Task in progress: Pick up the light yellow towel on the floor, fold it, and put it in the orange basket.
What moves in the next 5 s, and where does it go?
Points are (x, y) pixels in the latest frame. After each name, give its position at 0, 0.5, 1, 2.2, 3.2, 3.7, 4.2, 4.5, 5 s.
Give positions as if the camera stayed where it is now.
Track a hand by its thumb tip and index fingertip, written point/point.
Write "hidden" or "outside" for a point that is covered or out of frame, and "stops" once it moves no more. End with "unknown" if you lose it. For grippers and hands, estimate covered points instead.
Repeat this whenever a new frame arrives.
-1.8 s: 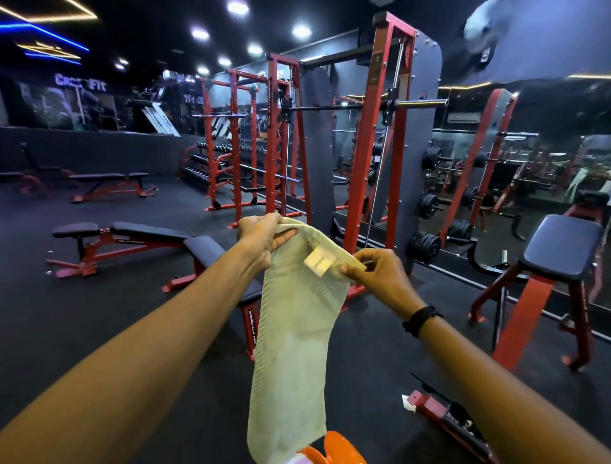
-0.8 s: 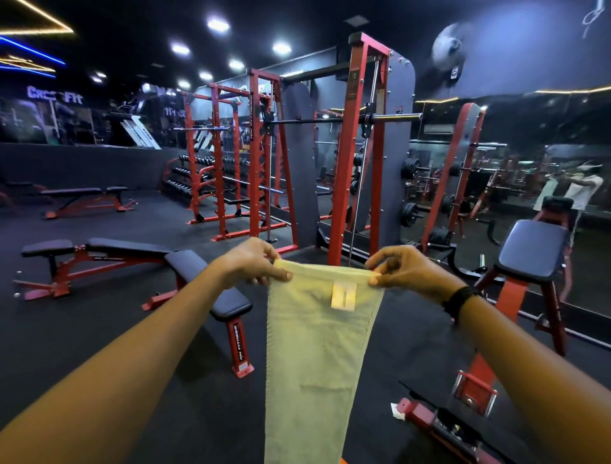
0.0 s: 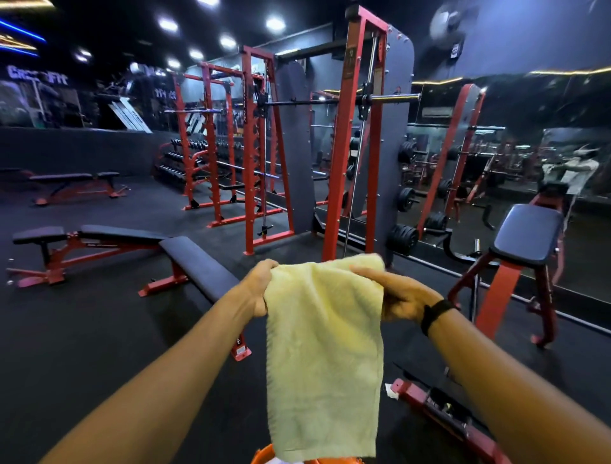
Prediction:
light yellow towel: (325, 354) (329, 320) (324, 324) (315, 319) (363, 298) (347, 370) outside outside outside
left hand: (282, 266)/(295, 278) (294, 274)/(282, 237) (297, 259)/(286, 262) (281, 311)/(286, 280) (318, 272)/(307, 265) (299, 336)/(294, 324) (283, 409)/(283, 401) (284, 457)/(285, 450) outside
right hand: (350, 275)/(344, 282) (357, 256)/(361, 238) (368, 262)/(374, 260) (356, 307)/(349, 288) (385, 275)/(390, 264) (354, 360)/(364, 354) outside/(337, 460) outside outside

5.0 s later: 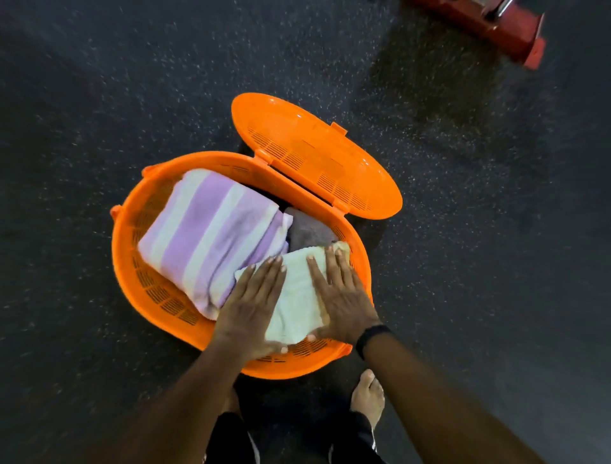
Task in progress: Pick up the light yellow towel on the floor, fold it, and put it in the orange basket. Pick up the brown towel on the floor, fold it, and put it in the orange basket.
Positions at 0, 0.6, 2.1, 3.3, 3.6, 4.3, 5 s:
left hand: (291, 349)/(283, 266) (287, 346)/(281, 249) unknown
right hand: (306, 333)/(312, 254) (321, 313)/(333, 232) unknown

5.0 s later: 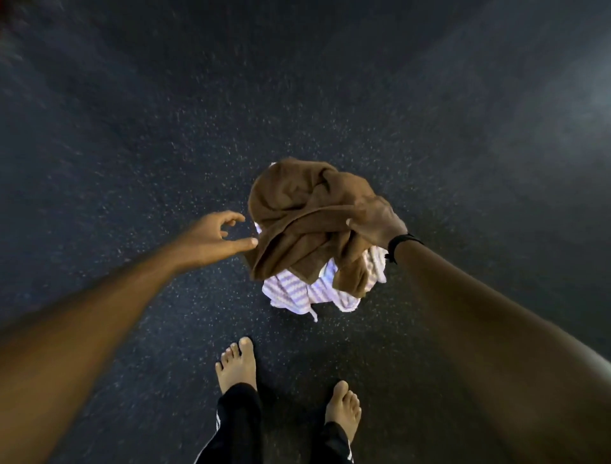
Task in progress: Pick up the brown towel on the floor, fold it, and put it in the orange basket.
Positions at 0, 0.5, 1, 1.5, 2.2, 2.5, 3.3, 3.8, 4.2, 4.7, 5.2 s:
left hand: (258, 240)/(245, 215) (224, 221)/(211, 188) unknown
right hand: (347, 223)/(354, 209) (366, 187)/(361, 189) unknown

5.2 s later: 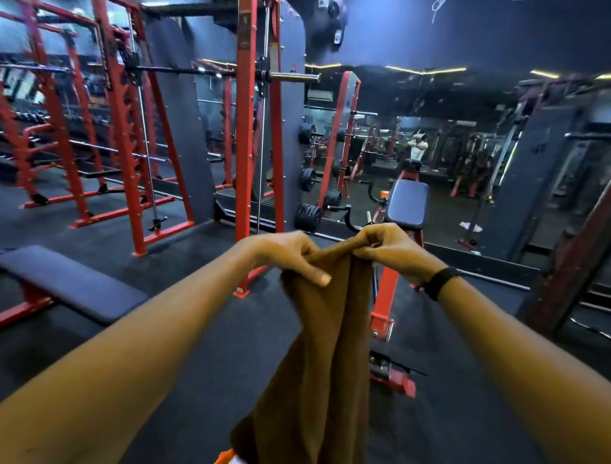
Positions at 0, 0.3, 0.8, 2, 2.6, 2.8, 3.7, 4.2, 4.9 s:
brown towel: (320, 364) (327, 334) (332, 330) (309, 337) (331, 327) (337, 327) (338, 292) (320, 318) (319, 307)
left hand: (327, 281)/(321, 276) (320, 226)/(313, 230) (353, 224)/(337, 206) (305, 221)/(314, 227) (276, 220)/(278, 222) (292, 209)/(294, 208) (318, 266)/(309, 248) (312, 238)/(303, 236) (292, 219)/(290, 207)
right hand: (355, 252)/(351, 251) (373, 259)/(374, 256) (341, 220)/(344, 217) (347, 230)/(343, 248) (374, 237)/(375, 237) (393, 227)/(393, 223) (377, 255)/(368, 244) (394, 235)/(380, 234) (374, 230)/(367, 221)

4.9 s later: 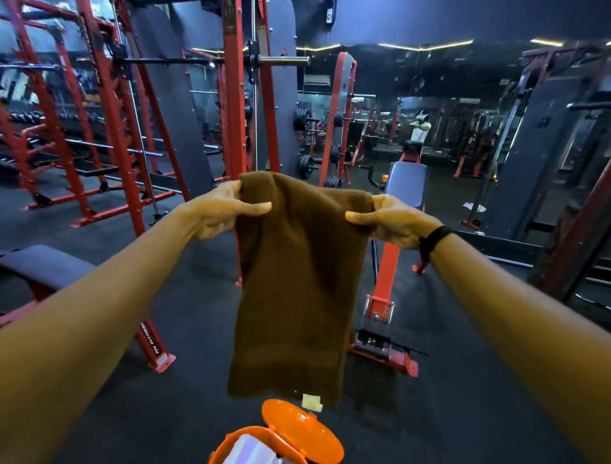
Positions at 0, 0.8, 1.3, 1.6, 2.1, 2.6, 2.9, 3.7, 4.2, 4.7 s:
brown towel: (298, 287) (310, 268) (317, 216) (304, 274) (317, 264) (323, 245) (330, 260) (313, 411) outside outside
left hand: (265, 201)/(265, 189) (266, 174)/(258, 167) (279, 193)/(271, 176) (279, 217)/(273, 226) (280, 243)/(277, 208) (272, 211)/(265, 204) (261, 236)/(248, 229) (248, 397)/(241, 392) (246, 456)/(244, 449) outside/(275, 461)
right hand: (350, 208)/(344, 200) (375, 184)/(370, 182) (373, 173)/(370, 170) (357, 221)/(357, 218) (360, 231)/(354, 209) (359, 198)/(359, 185) (340, 211)/(341, 202) (315, 387)/(321, 378) outside/(312, 460) outside

